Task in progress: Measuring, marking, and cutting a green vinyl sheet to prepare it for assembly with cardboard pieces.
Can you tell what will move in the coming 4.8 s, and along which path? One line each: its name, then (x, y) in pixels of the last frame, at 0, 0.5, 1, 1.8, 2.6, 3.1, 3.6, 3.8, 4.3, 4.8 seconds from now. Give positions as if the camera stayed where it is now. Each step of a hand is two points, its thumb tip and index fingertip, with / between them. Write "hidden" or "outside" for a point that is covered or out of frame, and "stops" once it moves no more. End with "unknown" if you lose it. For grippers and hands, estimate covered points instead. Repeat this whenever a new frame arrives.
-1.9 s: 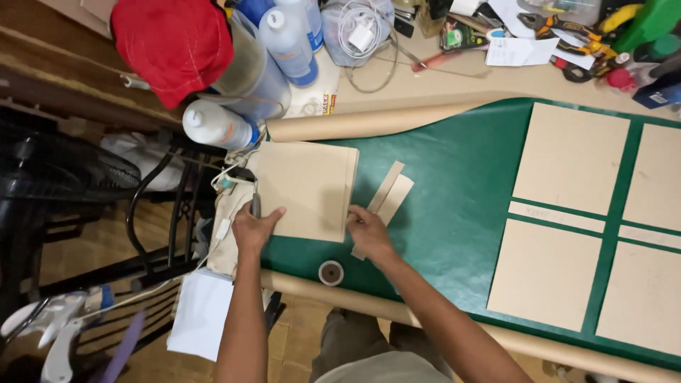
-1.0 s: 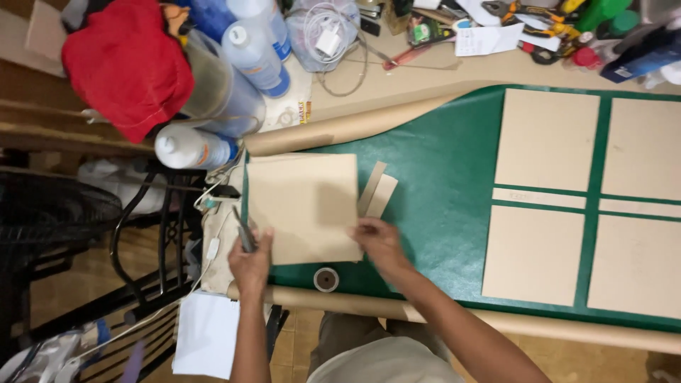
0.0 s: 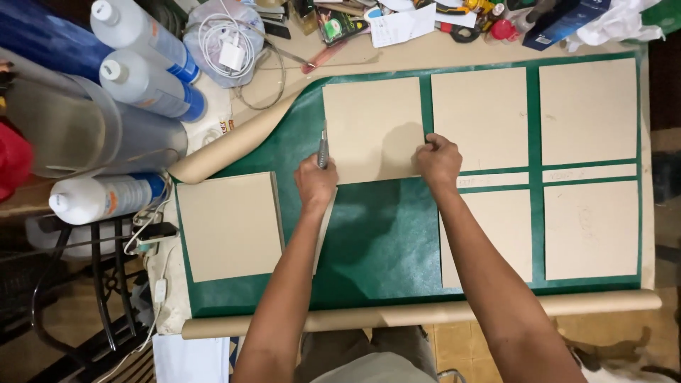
square cardboard panel: (373, 131) (384, 240) (383, 257) stops
narrow cardboard spine strip: (317, 226) (317, 226) (317, 226) (319, 230) (323, 200) (390, 195) (384, 194) stops
bundle of cardboard strips: (322, 234) (322, 234) (322, 234) (310, 223) (313, 247) (315, 232) (298, 211) (298, 209) (296, 230) (296, 230)
grey utility knife: (322, 154) (334, 260) (302, 236) (301, 214) (324, 232) (218, 230) (211, 239) stops
left hand: (328, 161)/(327, 160) (339, 267)/(334, 261) (307, 238)/(295, 235) (304, 229)/(296, 214) (311, 239)/(309, 228) (239, 231)/(207, 230) (309, 229)/(307, 216) (310, 226)/(308, 213) (342, 206)/(344, 200) (341, 203)/(342, 198)
right hand: (428, 146)/(429, 137) (431, 263)/(432, 254) (402, 278)/(404, 263) (337, 249)/(335, 241) (336, 184)/(340, 171) (426, 198)/(442, 183) (427, 210)/(425, 205) (424, 205)/(423, 199) (418, 199)/(417, 195) (424, 197)/(421, 191)

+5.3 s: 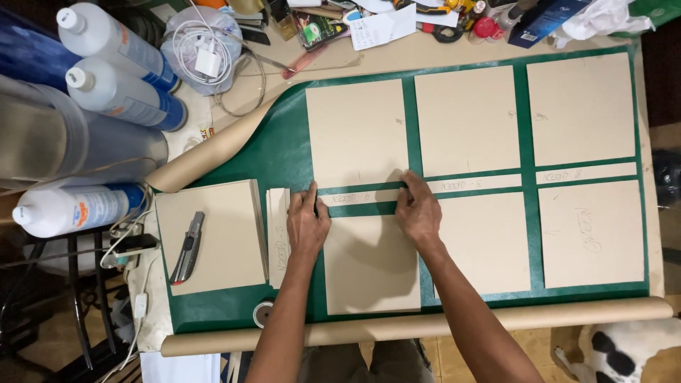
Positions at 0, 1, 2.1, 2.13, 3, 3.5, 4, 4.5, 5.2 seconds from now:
left hand: (317, 201)/(315, 183) (315, 200)/(312, 179) (311, 220)/(314, 199) (311, 221)/(314, 199) (311, 221)/(313, 197) (326, 289)/(317, 270) (322, 279)/(317, 264) stops
right hand: (405, 189)/(403, 176) (400, 193)/(401, 174) (407, 213)/(402, 196) (407, 212)/(402, 196) (407, 215)/(404, 198) (415, 284)/(416, 270) (413, 279)/(412, 262) stops

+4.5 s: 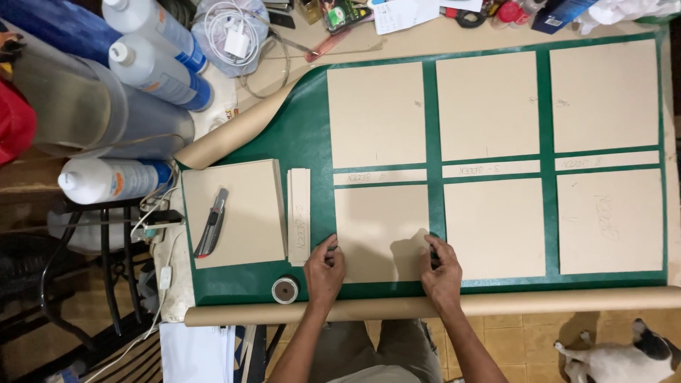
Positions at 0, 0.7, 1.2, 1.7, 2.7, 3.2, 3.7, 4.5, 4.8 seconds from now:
left hand: (337, 251)/(335, 236) (336, 250)/(335, 237) (336, 251)/(336, 238) (334, 253)/(333, 239) (334, 181)/(333, 158) (331, 182)/(334, 160) (331, 181)/(335, 157) (331, 182)/(334, 157) (327, 192)/(328, 169)
right hand: (426, 251)/(426, 237) (428, 252)/(427, 238) (429, 252)/(429, 237) (447, 253)/(446, 236) (418, 164)/(415, 149) (416, 167)/(415, 152) (414, 169)/(416, 153) (422, 170)/(418, 153) (441, 179)/(439, 165)

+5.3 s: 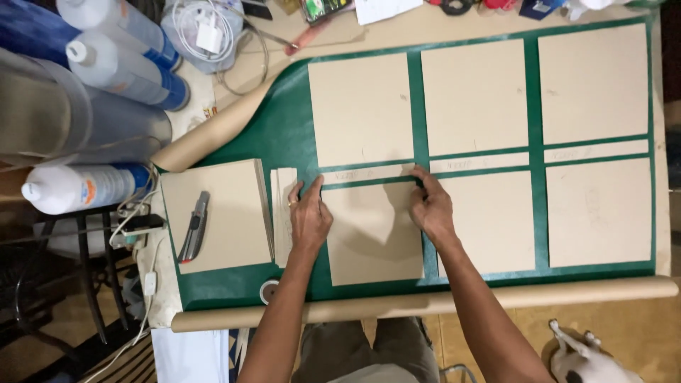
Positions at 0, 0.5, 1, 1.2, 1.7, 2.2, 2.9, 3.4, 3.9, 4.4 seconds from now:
left hand: (315, 200)/(321, 177) (312, 200)/(320, 175) (314, 205)/(313, 178) (323, 241)/(312, 217) (327, 255)/(317, 230) (326, 259)/(317, 232) (326, 326)/(327, 305) (324, 329)/(322, 305) (295, 302)/(292, 289) (214, 228)/(200, 213)
right hand: (418, 190)/(410, 172) (416, 191)/(409, 172) (422, 194)/(417, 177) (422, 232)/(419, 217) (415, 245)/(418, 228) (419, 253)/(423, 233) (448, 324)/(443, 308) (442, 316)/(439, 302) (491, 267)/(490, 267) (461, 295)/(458, 289)

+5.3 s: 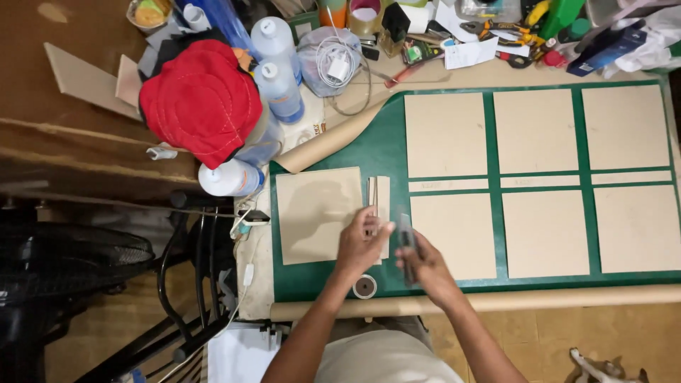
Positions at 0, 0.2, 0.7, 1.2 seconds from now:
grey utility knife: (408, 250) (444, 274) (475, 299) (487, 290)
left hand: (388, 227)/(375, 210) (378, 216)/(371, 190) (386, 212)/(375, 182) (387, 194)/(370, 171)
right hand: (408, 250)/(407, 227) (441, 274)/(437, 261) (475, 301)/(470, 284) (487, 289)/(482, 279)

